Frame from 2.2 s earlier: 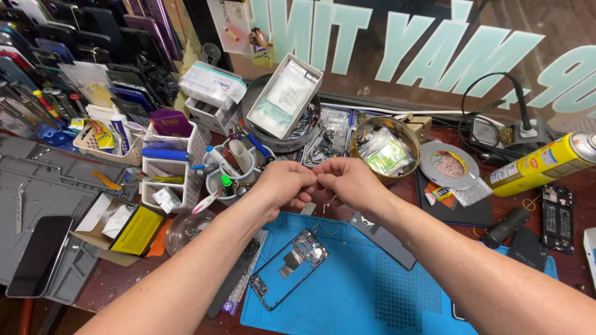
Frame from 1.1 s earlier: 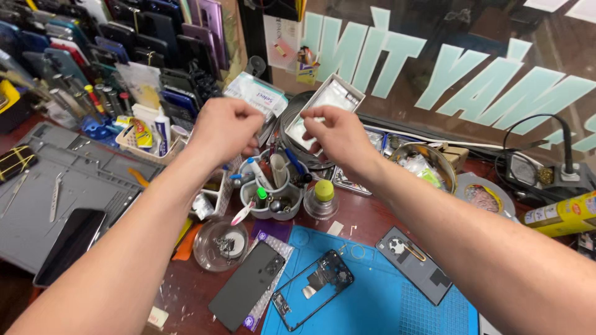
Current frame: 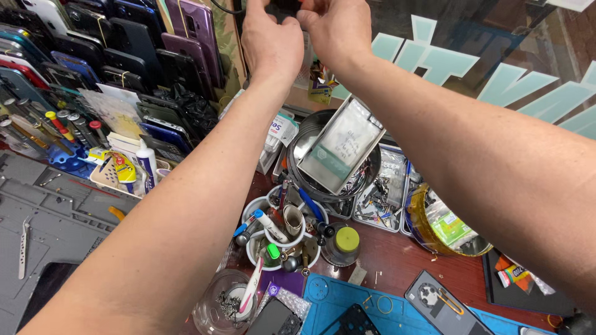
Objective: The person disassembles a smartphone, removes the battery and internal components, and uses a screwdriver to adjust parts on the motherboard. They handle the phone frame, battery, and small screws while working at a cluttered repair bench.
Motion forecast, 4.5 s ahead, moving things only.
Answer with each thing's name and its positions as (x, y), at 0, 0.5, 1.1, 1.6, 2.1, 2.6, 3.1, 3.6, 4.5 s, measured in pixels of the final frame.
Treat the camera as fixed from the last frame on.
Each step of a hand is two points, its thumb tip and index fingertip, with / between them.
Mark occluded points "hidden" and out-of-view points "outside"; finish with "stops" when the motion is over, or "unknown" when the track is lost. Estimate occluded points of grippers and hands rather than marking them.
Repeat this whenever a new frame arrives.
black screen protector backing sheet: hidden hidden hidden hidden hidden (395, 127) (545, 209) outside (586, 326)
left hand: (289, 21)/(271, 1) (276, 10)/(263, 2) outside/(274, 5) (278, 1)/(276, 5) outside/(296, 10) (380, 148)/(380, 148) (497, 232)/(506, 295) outside (582, 307)/(573, 311)
right hand: (306, 11)/(311, 6) (303, 18)/(306, 10) (304, 23)/(306, 13) (309, 17)/(318, 19) (336, 13)/(342, 25) (418, 163)/(418, 171) (563, 289)/(570, 281) outside outside

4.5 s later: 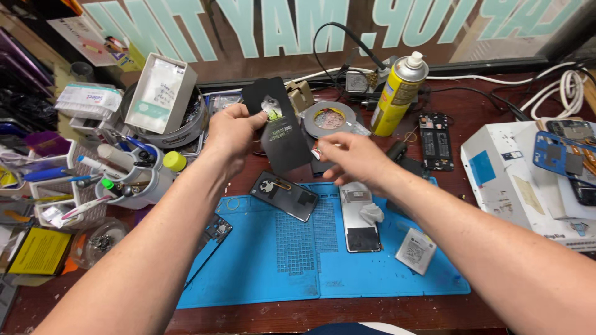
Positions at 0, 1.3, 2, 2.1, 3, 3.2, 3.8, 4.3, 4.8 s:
black screen protector backing sheet: (277, 126) (235, 121) (232, 124) (230, 123) (281, 118) (252, 108) (188, 130) (218, 133) (241, 124)
left hand: (265, 113)/(262, 118) (263, 138)/(263, 136) (262, 143)/(263, 142) (261, 142)/(261, 143) (299, 138)/(299, 137) (238, 98)/(254, 121) (120, 155)/(104, 157) (118, 147)/(104, 146) (104, 67)/(103, 63)
right hand: (323, 148)/(322, 150) (259, 158)/(264, 169) (261, 158)/(261, 172) (261, 158)/(261, 171) (287, 162)/(293, 166) (263, 147)/(267, 155) (203, 155)/(205, 160) (229, 156)/(231, 162) (249, 130)/(242, 134)

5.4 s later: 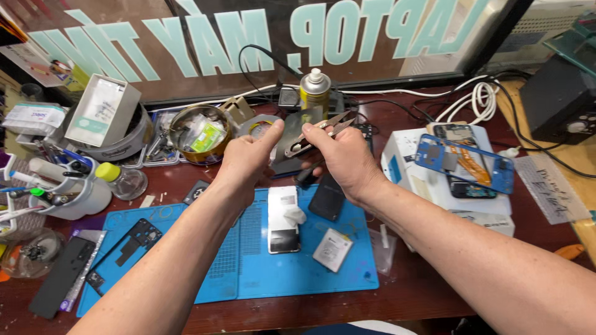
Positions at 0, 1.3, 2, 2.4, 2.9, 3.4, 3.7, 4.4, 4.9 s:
black screen protector backing sheet: (293, 135) (342, 112) (341, 98) (335, 103) (335, 105) (337, 108) (339, 111) (345, 99) (353, 104)
metal thread snips: (319, 132) (409, 162) (405, 140) (400, 142) (398, 144) (398, 149) (395, 153) (396, 135) (393, 126)
left hand: (282, 128)/(280, 152) (372, 139)/(376, 137) (379, 124)/(376, 123) (376, 126)/(373, 124) (376, 129)/(372, 129) (378, 134)/(373, 132) (377, 139)/(375, 138) (353, 127)/(350, 125) (357, 135)/(361, 138)
right hand: (307, 129)/(300, 146) (402, 138)/(387, 142) (406, 125)/(396, 134) (398, 129)/(391, 133) (399, 133)/(389, 136) (397, 138)/(385, 138) (395, 141)/(384, 140) (402, 118)/(384, 128) (381, 138)/(382, 135)

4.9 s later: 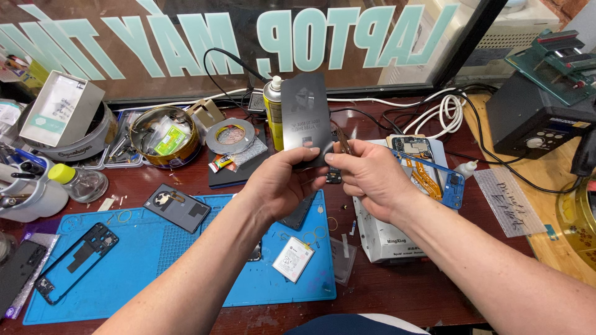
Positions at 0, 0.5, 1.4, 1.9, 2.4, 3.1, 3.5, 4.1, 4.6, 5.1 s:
black screen protector backing sheet: (304, 119) (309, 145) (272, 132) (271, 133) (268, 125) (277, 133) (277, 133) (277, 134) (281, 138) (287, 144)
metal thread snips: (343, 143) (350, 132) (338, 164) (338, 167) (337, 170) (334, 172) (334, 171) (334, 173) stops
left hand: (310, 150)/(315, 152) (294, 153)/(304, 157) (294, 144)/(295, 140) (294, 144)/(292, 139) (304, 147)/(300, 140) (312, 156)/(305, 151) (314, 158)/(303, 150) (315, 159)/(304, 152) (317, 164)/(312, 158) (321, 169)/(313, 160)
right hand: (330, 155)/(332, 152) (344, 136)/(340, 128) (333, 154)/(323, 153) (334, 153)/(319, 158) (333, 152)/(320, 155) (331, 158)/(325, 162) (331, 157)/(327, 162) (330, 159)/(327, 164) stops

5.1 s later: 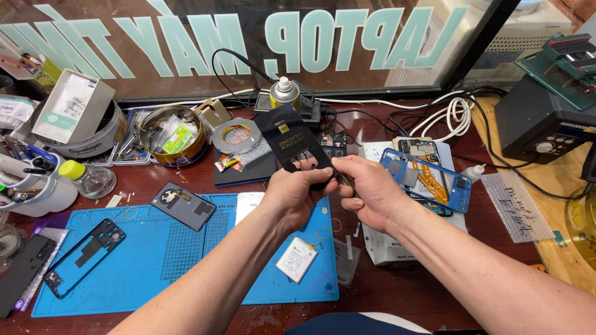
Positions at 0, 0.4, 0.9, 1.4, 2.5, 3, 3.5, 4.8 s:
black screen protector backing sheet: (292, 144) (292, 143) (304, 137) (315, 131) (309, 141) (313, 135) (287, 142) (225, 147)
metal thread snips: (342, 178) (340, 178) (343, 143) (346, 146) (338, 177) (331, 177) (303, 182) hidden
left hand: (326, 170)/(318, 161) (321, 168)/(317, 162) (313, 169)/(310, 168) (313, 172)/(318, 176) (304, 168)/(308, 171) (302, 174)/(301, 172) (276, 182)/(275, 182) (205, 188)/(210, 181)
right hand: (336, 162)/(335, 168) (337, 160)/(331, 166) (327, 154)/(333, 152) (329, 156)/(335, 153) (331, 163)/(322, 173) (326, 164)/(324, 175) (295, 172)/(294, 179) (220, 153)/(226, 159)

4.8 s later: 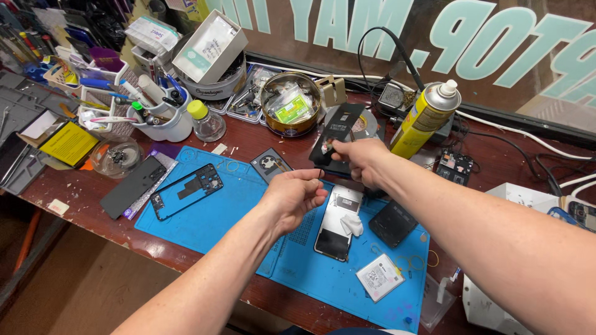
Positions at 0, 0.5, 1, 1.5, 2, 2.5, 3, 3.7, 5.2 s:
black screen protector backing sheet: (337, 138) (301, 181) stops
metal thread snips: hidden (425, 155) (577, 231) outside outside outside outside outside outside
left hand: (318, 182)/(322, 174) (379, 178)/(374, 164) (520, 214)/(525, 197) outside outside outside outside outside outside
right hand: (338, 146)/(342, 156) (402, 171)/(394, 162) (584, 207)/(539, 208) outside outside outside outside outside outside

